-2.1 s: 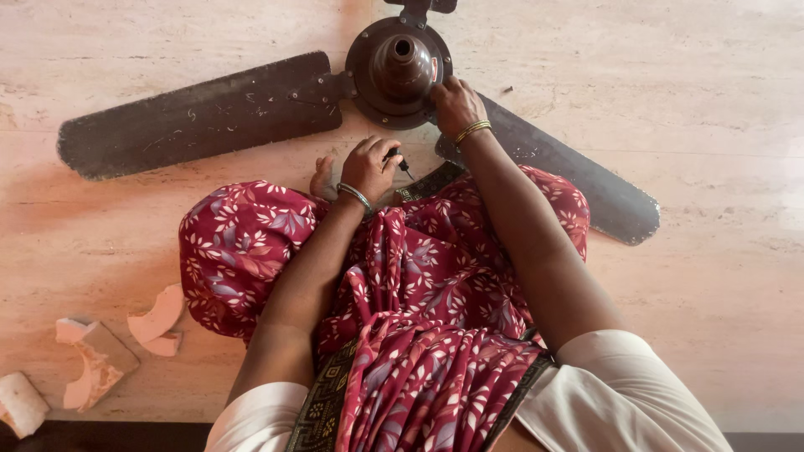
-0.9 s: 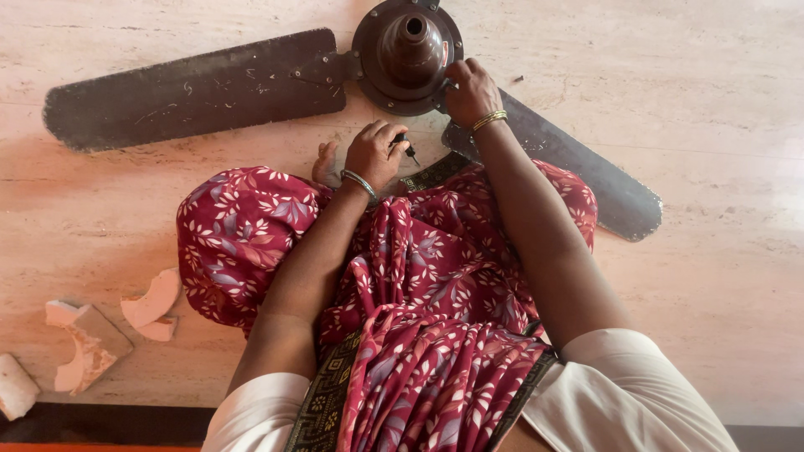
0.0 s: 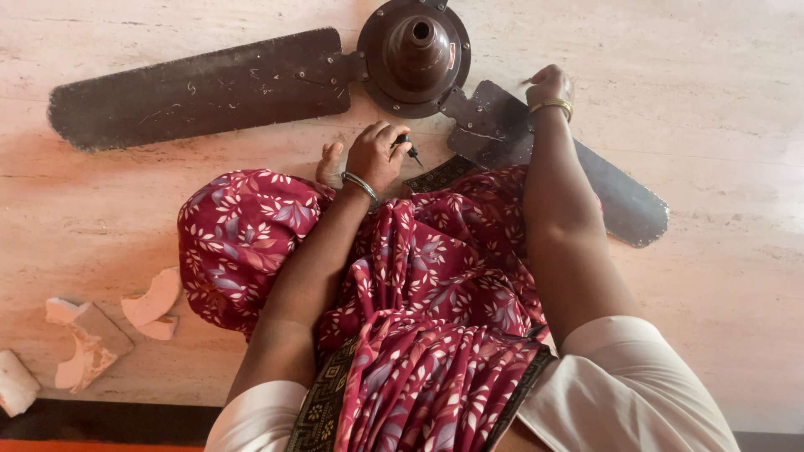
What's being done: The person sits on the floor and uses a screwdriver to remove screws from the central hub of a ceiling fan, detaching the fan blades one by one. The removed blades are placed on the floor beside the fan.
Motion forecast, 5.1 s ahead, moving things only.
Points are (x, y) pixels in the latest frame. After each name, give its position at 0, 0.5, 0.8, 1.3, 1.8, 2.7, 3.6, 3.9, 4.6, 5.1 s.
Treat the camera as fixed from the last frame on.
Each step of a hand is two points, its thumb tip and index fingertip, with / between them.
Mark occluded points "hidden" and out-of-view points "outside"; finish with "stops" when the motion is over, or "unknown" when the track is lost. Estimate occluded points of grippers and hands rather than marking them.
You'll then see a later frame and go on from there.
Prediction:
black-handled screwdriver: (410, 149) (410, 147) (410, 146) (414, 151) (412, 150) (416, 134) (545, 97) (549, 98) (530, 99) (530, 95)
dark brown fan blade: (569, 167) (561, 161) (582, 177) (666, 174) (733, 135) (690, 128) stops
small metal screw: (524, 83) (545, 68) stops
left hand: (409, 144)/(405, 130) (408, 142)/(406, 128) (409, 142)/(406, 128) (412, 145)/(409, 133) (409, 144)/(407, 131) (413, 134)/(410, 118) (448, 175)/(447, 168) (447, 186)/(450, 182) (467, 223)/(465, 220) (460, 203)/(467, 191)
right hand: (540, 91)/(535, 82) (508, 101)/(514, 98) (528, 121)/(530, 109) (676, 112)/(685, 96) (652, 97)/(637, 86) (610, 76)/(612, 65) (537, 97)/(547, 92) (538, 99)/(550, 93) (519, 106)/(531, 97) (524, 94)/(543, 71)

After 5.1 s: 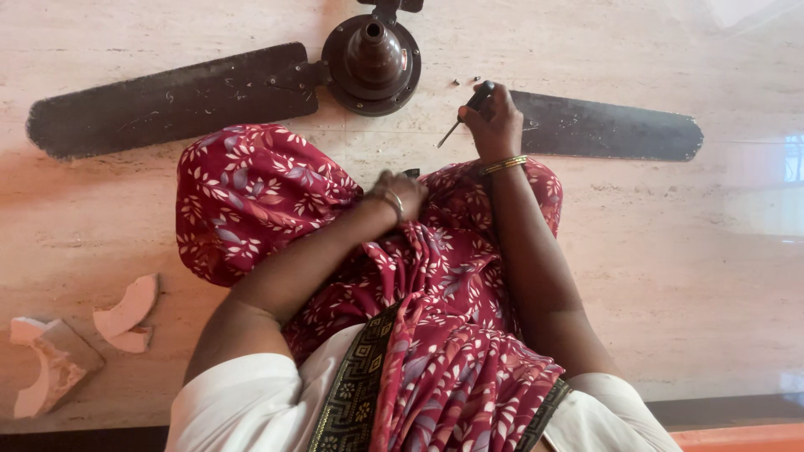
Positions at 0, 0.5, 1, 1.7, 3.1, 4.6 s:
black-handled screwdriver: (467, 110) (471, 113) (464, 121) (467, 123) (470, 96) (442, 112)
left hand: (409, 212)/(415, 202) (331, 99)/(322, 101) (350, 91)/(334, 62) (406, 59)/(395, 19) (362, 86)/(385, 61) (347, 80)/(333, 44)
right hand: (461, 109)/(477, 89) (473, 107)/(495, 79) (466, 116)/(481, 92) (463, 121)/(479, 97) (475, 95)/(488, 84) (451, 93)/(456, 81)

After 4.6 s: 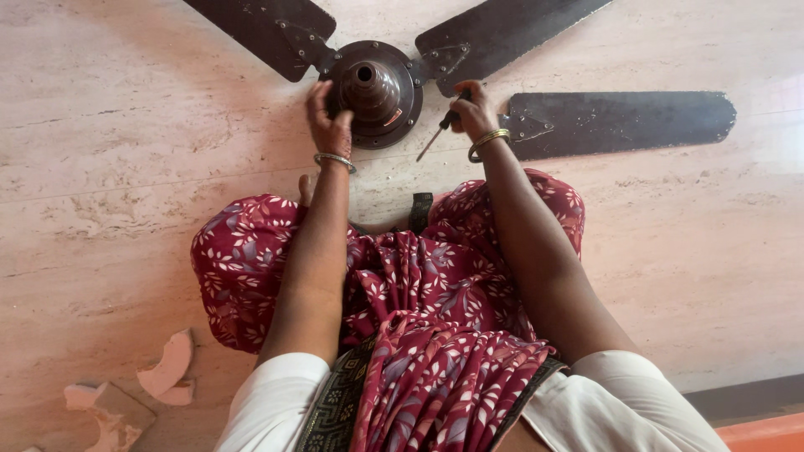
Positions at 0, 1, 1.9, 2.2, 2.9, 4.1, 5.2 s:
black-handled screwdriver: (446, 122) (424, 139) (432, 149) (467, 84) (452, 89) (433, 86) (440, 91)
brown ceiling fan hub with two blades: (371, 94) (377, 92) (372, 107) (371, 109) (372, 111) (377, 115) (379, 116)
left hand: (348, 112)/(328, 82) (329, 95)/(322, 86) (333, 117)/(324, 106) (359, 142)/(329, 116) (369, 154)/(339, 119) (371, 157)/(345, 120) (374, 155)/(347, 118)
right hand: (452, 102)/(455, 88) (424, 112)/(420, 114) (422, 128)/(426, 124) (476, 74)/(483, 61) (461, 79)/(465, 70) (435, 71)/(442, 68) (449, 77)/(460, 71)

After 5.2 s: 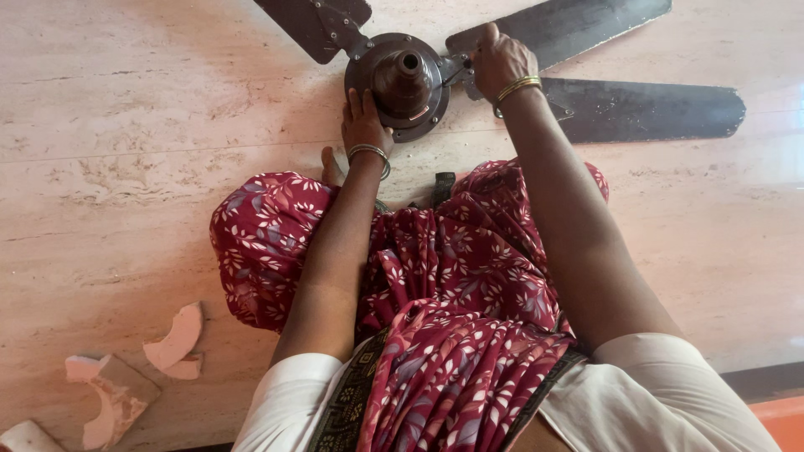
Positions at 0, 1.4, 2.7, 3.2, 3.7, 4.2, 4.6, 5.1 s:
left hand: (389, 130)/(365, 88) (392, 126)/(367, 84) (395, 125)/(371, 82) (395, 125)/(372, 83) (395, 126)/(373, 81) (396, 126)/(374, 81) (395, 124)/(377, 81) (404, 111)/(381, 66)
right hand: (478, 50)/(489, 44) (470, 51)/(456, 41) (478, 58)/(476, 50) (478, 61)/(466, 43) (474, 55)/(452, 48) (481, 56)/(460, 36) (477, 60)/(458, 53) (478, 74)/(462, 63)

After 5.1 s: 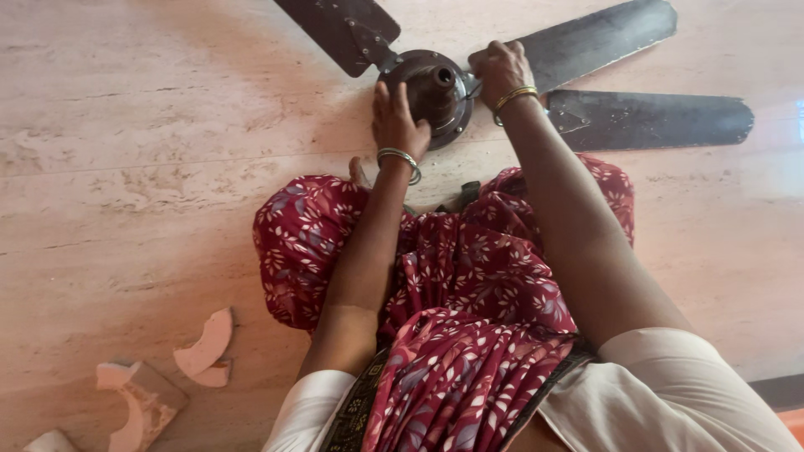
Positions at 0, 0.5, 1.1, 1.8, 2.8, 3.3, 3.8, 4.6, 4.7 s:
black-handled screwdriver: (475, 87) hidden hidden hidden (489, 67) (474, 66) (469, 59) stops
brown ceiling fan hub with two blades: (425, 99) (424, 93) (424, 93) (424, 93) (424, 93) (424, 93) (416, 74) stops
left hand: (421, 122)/(399, 81) (425, 171)/(411, 146) (442, 158)/(435, 135) (469, 74)/(481, 49) (445, 56)/(435, 50) (471, 60)/(465, 49) (450, 80)/(446, 68) (442, 88)/(439, 77) (443, 88)/(440, 77)
right hand: (491, 86)/(476, 76) (497, 79)/(483, 77) (487, 81)/(472, 79) (456, 77)/(458, 36) (503, 71)/(503, 45) (466, 72)/(466, 60) stops

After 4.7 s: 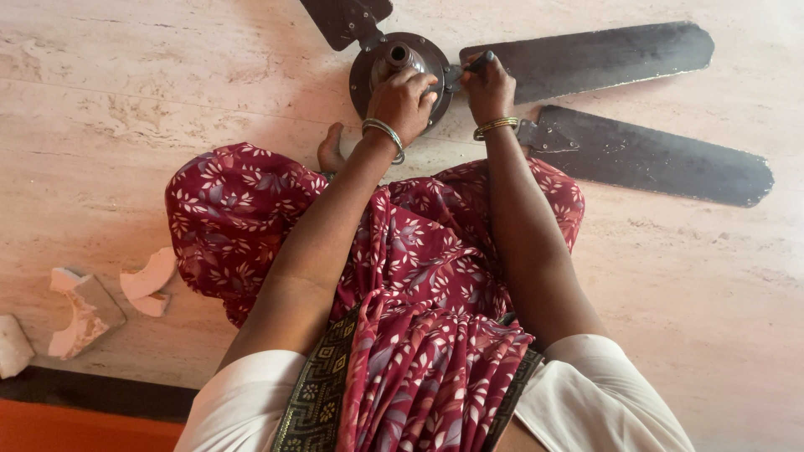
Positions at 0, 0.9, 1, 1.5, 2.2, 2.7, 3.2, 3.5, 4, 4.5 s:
left hand: (434, 94)/(433, 82) (469, 67)/(480, 55) (464, 71)/(483, 54) (466, 66)/(459, 61) (464, 73)/(452, 57) (465, 72)/(456, 58) (466, 61)/(469, 44) (462, 65)/(466, 53) (454, 66)/(468, 63) (465, 65)/(452, 58)
right hand: (466, 72)/(471, 60) (470, 75)/(473, 69) (471, 75)/(471, 73) (460, 77)/(462, 72) (458, 77)/(462, 71) (462, 76)/(460, 73) (463, 75)/(468, 81) (461, 76)/(468, 81) (457, 77)/(463, 76) (457, 77)/(462, 75)

